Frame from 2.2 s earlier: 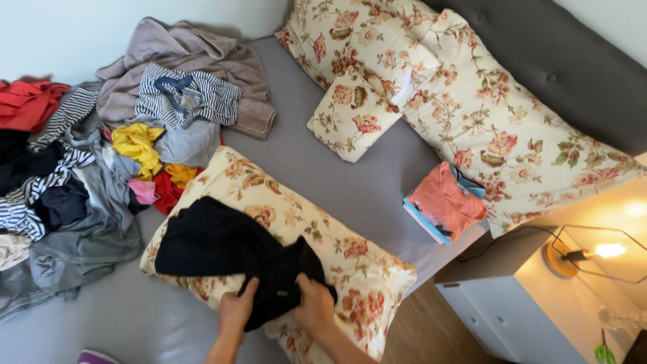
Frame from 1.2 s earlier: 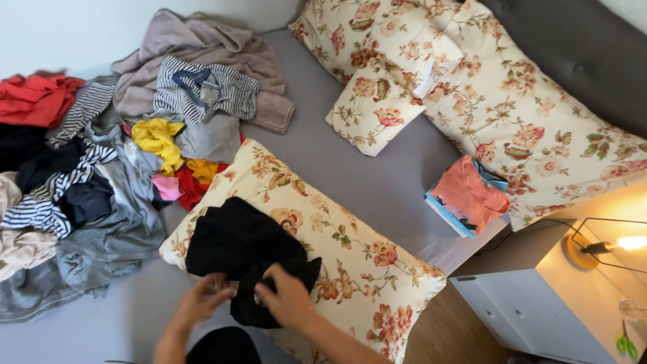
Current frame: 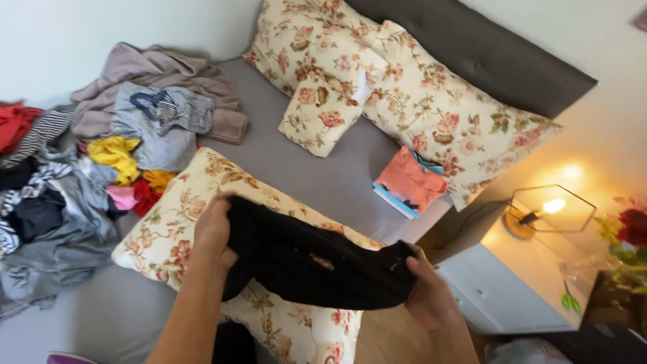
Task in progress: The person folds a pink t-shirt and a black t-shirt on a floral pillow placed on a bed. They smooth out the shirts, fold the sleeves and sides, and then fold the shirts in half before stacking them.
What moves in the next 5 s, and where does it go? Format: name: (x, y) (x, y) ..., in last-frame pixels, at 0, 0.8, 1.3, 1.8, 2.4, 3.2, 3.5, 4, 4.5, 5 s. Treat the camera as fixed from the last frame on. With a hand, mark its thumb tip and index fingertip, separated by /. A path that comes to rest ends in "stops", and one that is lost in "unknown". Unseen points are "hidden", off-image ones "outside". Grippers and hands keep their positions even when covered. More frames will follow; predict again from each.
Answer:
black printed t-shirt: (308, 263) (292, 287) (292, 288) (271, 298) (281, 276) (310, 282) (295, 304) (306, 288) (289, 276) (282, 244)
left hand: (225, 205)/(237, 189) (278, 256)/(294, 246) (290, 274)/(297, 251) (245, 297)/(251, 277) (252, 249)/(282, 231) (290, 249)/(302, 243) (280, 307)/(296, 279) (279, 252)/(278, 274) (237, 219)/(245, 218) (146, 180)/(133, 164)
right hand: (410, 262)/(398, 244) (345, 295)/(343, 290) (316, 278)/(332, 273) (297, 298)/(301, 289) (337, 305)/(322, 286) (322, 301)/(318, 275) (263, 337)/(284, 344) (311, 311)/(320, 286) (305, 327)/(317, 301) (430, 243)/(416, 236)

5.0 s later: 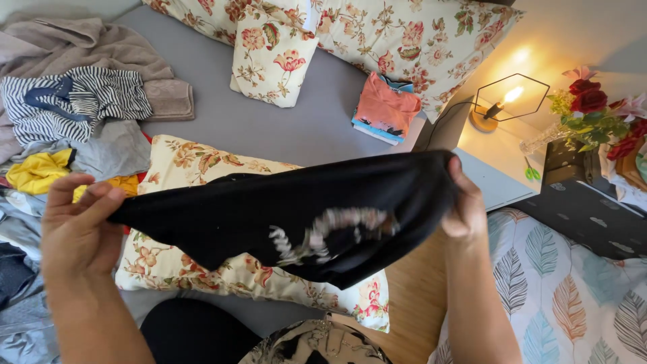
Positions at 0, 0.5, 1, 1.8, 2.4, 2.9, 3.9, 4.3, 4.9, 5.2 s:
black printed t-shirt: (308, 214) (284, 225) (299, 244) (285, 251) (288, 258) (283, 258) (314, 250) (298, 216) (277, 203) (270, 212)
left hand: (111, 195)/(83, 181) (307, 277)/(299, 232) (239, 214)/(244, 189) (314, 286)/(322, 269) (301, 290)/(297, 291) (285, 273)/(284, 284) (268, 255)/(272, 234) (225, 144)/(211, 148) (165, 201)/(146, 189) (269, 290)/(260, 285)
right hand: (455, 164)/(438, 161) (359, 214)/(350, 222) (390, 245)/(369, 230) (359, 222)/(340, 230) (340, 285)/(338, 260) (328, 289)/(326, 267) (392, 247)/(382, 233) (414, 208)/(427, 201) (286, 319)/(280, 314) (342, 250)/(327, 243)

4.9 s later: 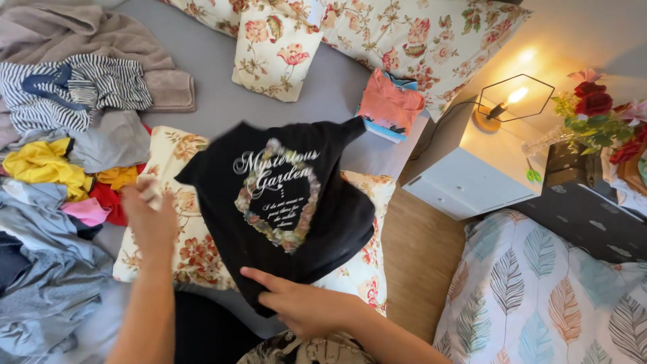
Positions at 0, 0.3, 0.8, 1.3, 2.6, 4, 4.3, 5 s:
black printed t-shirt: (281, 202) (273, 210) (277, 210) (283, 200) (314, 205) (361, 140) (312, 176) (291, 229)
left hand: (168, 197)/(150, 185) (270, 288)/(261, 284) (242, 255)/(243, 247) (278, 270)/(280, 247) (181, 193)/(179, 180) (219, 77)/(210, 19) (138, 115)/(143, 87) (178, 241)/(181, 240)
right hand: (288, 319)/(282, 314) (344, 251)/(329, 243) (325, 264)/(322, 238) (299, 259)/(300, 225) (487, 205)/(477, 196) (588, 162)/(599, 156) (441, 320)/(442, 321) (309, 265)/(305, 266)

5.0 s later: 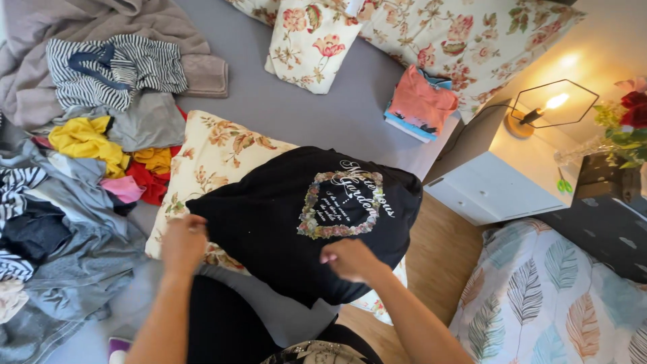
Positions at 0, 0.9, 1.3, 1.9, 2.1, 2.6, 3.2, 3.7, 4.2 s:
black printed t-shirt: (313, 222) (307, 217) (306, 218) (304, 219) (299, 220) (299, 210) (302, 214) (305, 211) (302, 221)
left hand: (199, 226)/(202, 225) (208, 251)/(212, 256) (210, 229)/(194, 216) (189, 222)/(191, 217) (180, 225)/(183, 223) (224, 191)/(210, 175) (207, 192)/(202, 180) (305, 201)/(298, 175) (281, 181)/(261, 161)
right hand: (330, 261)/(326, 261) (338, 235)/(336, 233) (341, 196)/(335, 192) (273, 162)/(267, 163) (277, 173)/(279, 167) (276, 146)/(277, 144) (340, 156)/(342, 154) (355, 174)/(357, 176) (360, 170)/(363, 172)

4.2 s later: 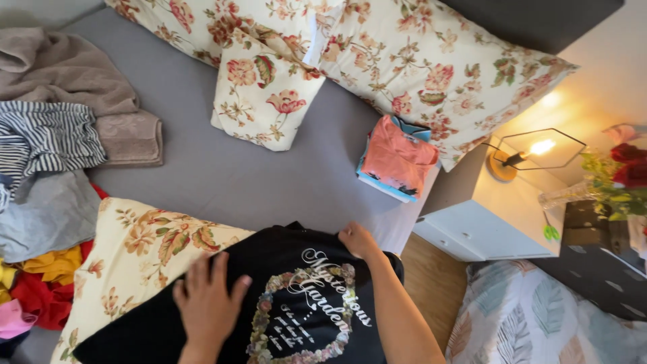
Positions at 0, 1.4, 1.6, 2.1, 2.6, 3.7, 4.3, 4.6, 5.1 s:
black printed t-shirt: (278, 303) (288, 346) (288, 345) (291, 331) (296, 335) (280, 350) (330, 277) (298, 257) (266, 282)
left hand: (246, 279)/(220, 254) (292, 298)/(284, 290) (288, 300)/(276, 297) (252, 287)/(232, 260) (201, 354)/(199, 335) (169, 353)/(182, 340) outside (27, 291)/(56, 281) (101, 352)/(89, 353)
right hand: (343, 235)/(346, 234) (327, 275)/(312, 263) (329, 278)/(319, 260) (304, 237)/(309, 215) (321, 242)/(324, 232) (386, 277)/(391, 263) outside (494, 309)/(513, 293) (409, 338)/(415, 316)

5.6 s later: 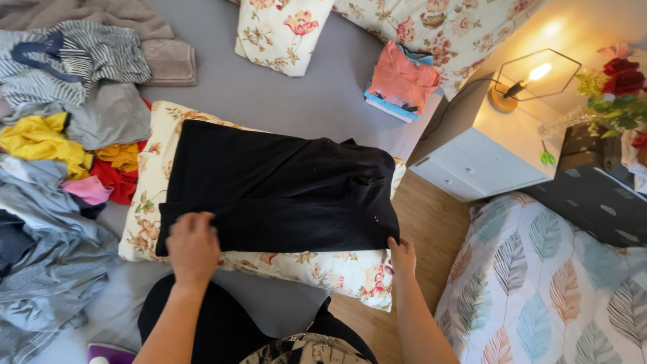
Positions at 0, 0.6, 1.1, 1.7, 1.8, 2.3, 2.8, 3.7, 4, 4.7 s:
black printed t-shirt: (281, 194) (281, 195) (281, 200) (287, 200) (283, 202) (285, 207) (272, 222) (280, 210) (274, 209) (274, 205)
left hand: (213, 232)/(211, 217) (224, 247)/(229, 240) (179, 189)/(178, 193) (193, 147)/(183, 150) (185, 141)/(177, 144) (192, 134)/(176, 147) (310, 239)/(310, 220) (289, 262)/(308, 238) (241, 268)/(228, 226) (164, 249)/(164, 237)
right hand: (389, 238)/(399, 241) (412, 250)/(414, 254) (293, 242)/(291, 224) (262, 236)/(266, 210) (262, 237)/(266, 210) (313, 185)/(309, 177) (402, 232)/(405, 231) (416, 245)/(407, 245) (386, 239)/(393, 237) (381, 237)/(378, 238)

